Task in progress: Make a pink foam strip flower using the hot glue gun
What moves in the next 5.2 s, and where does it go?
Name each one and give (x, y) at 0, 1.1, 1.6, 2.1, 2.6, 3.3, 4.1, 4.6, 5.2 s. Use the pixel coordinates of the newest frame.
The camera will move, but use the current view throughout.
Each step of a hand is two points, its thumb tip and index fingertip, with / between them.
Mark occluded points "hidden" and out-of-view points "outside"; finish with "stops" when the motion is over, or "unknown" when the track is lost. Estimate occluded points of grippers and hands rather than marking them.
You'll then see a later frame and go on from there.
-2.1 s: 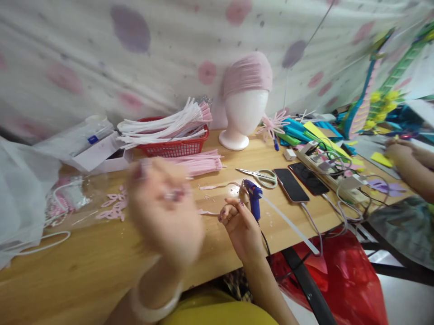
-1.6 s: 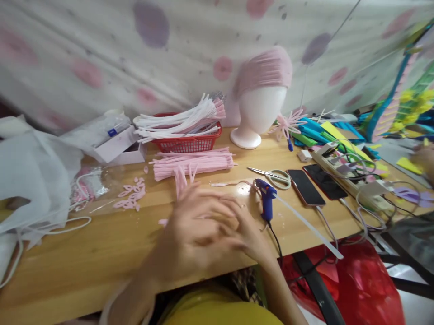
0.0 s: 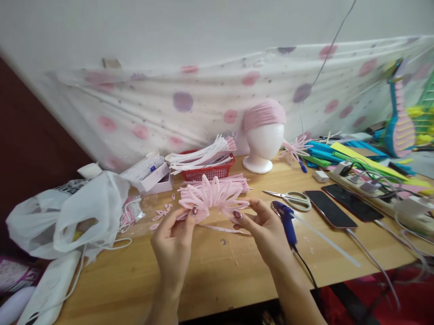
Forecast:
pink pipe-cleaner flower: (213, 200) (226, 194) (210, 200) (221, 201) (226, 201) (227, 203) (241, 205) (248, 198) (238, 198)
left hand: (194, 211)/(191, 210) (215, 201)/(212, 202) (199, 196)/(191, 198) (211, 204)/(210, 199) (213, 213)/(215, 209) (217, 216)/(216, 214) (216, 205)/(217, 212) (220, 216)/(217, 210) (221, 208)/(224, 199)
right hand: (234, 212)/(240, 204) (225, 211)/(234, 198) (239, 215)/(230, 202) (233, 212)/(225, 213) (237, 211)/(231, 214) (227, 216)/(228, 221) (238, 213)/(236, 221) (242, 205)/(236, 209) (239, 206)/(238, 209)

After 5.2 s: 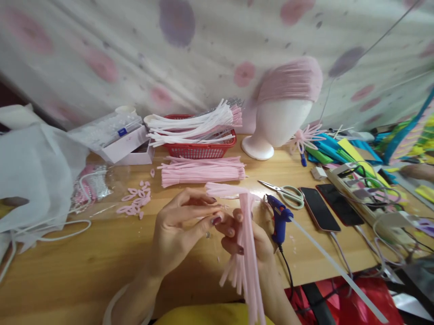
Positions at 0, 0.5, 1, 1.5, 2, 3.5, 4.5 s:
pink pipe-cleaner flower: (244, 208) (234, 204) (234, 216) (237, 218) (220, 204) (221, 199) (227, 209)
left hand: (217, 215)/(225, 207) (213, 210)/(216, 203) (212, 209)/(215, 212) (182, 196)/(183, 217) (214, 207)/(215, 219) (221, 211)/(224, 190) (218, 218)/(234, 204)
right hand: (244, 218)/(240, 221) (218, 213)/(212, 216) (212, 222)/(206, 227) (214, 224)/(204, 232) (214, 223)/(210, 225) (229, 221)/(221, 212) unknown

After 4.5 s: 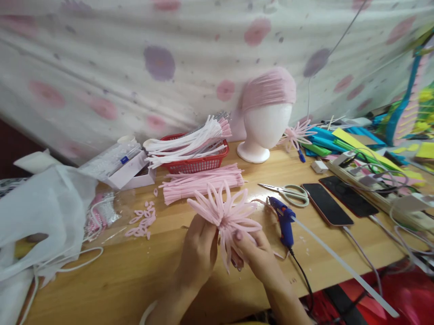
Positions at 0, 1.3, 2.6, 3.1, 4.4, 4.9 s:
pink pipe-cleaner flower: (223, 218) (235, 194) (245, 179) (244, 176) (225, 223) (213, 200)
left hand: (216, 228)/(228, 212) (228, 197)/(227, 194) (246, 183)/(238, 183) (246, 179)/(238, 186) unknown

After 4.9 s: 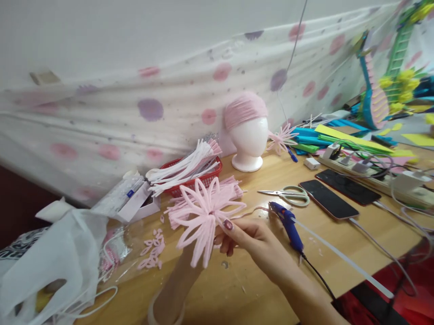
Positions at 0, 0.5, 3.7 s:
pink pipe-cleaner flower: (210, 215) (222, 210) (197, 221)
right hand: (224, 221)/(216, 245) (231, 217)/(234, 242) (227, 219)/(228, 237)

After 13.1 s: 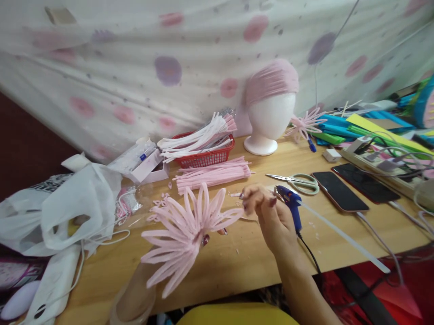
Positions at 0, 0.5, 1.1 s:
pink pipe-cleaner flower: hidden (200, 239) (193, 224)
right hand: (263, 197)/(248, 217) (238, 229)/(234, 231) (241, 218)/(239, 210)

